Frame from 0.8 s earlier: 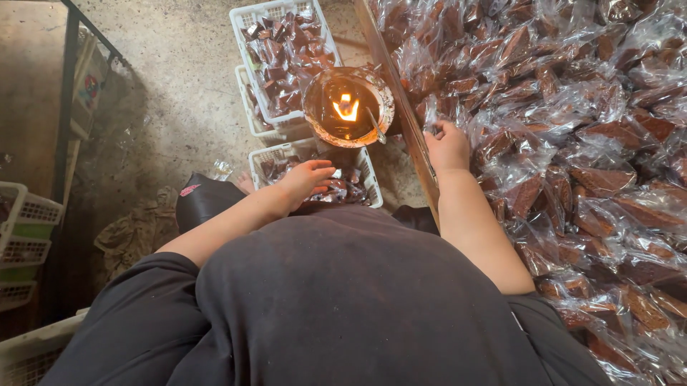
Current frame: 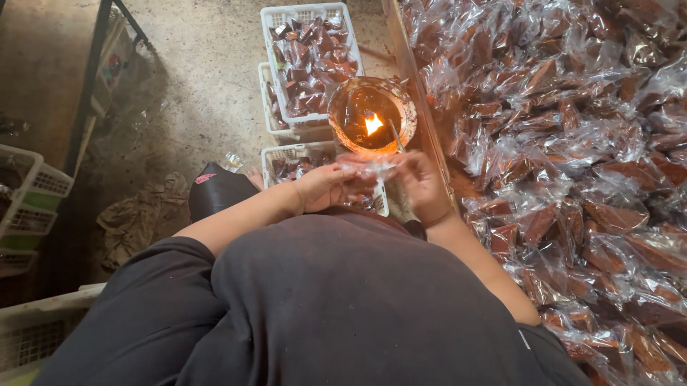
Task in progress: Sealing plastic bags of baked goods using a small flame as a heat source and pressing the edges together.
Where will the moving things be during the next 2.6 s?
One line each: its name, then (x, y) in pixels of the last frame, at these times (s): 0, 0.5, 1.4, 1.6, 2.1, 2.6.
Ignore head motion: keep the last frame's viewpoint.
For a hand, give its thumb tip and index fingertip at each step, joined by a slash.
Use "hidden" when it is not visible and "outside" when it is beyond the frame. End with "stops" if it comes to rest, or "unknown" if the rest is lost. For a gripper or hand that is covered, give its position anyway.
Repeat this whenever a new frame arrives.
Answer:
clear plastic bag with brown cake slice: (367, 170) (356, 169) (358, 171) (365, 181) (364, 190) (359, 154)
left hand: (359, 169)/(365, 167) (360, 183)/(351, 164) (351, 164)/(345, 158) (364, 195)/(364, 167) (367, 207)/(366, 183) (366, 160)/(365, 163)
right hand: (400, 165)/(399, 168) (375, 178)/(374, 160) (380, 169)/(380, 168) (376, 170)/(373, 169) (378, 168)/(368, 167) (416, 148)/(408, 146)

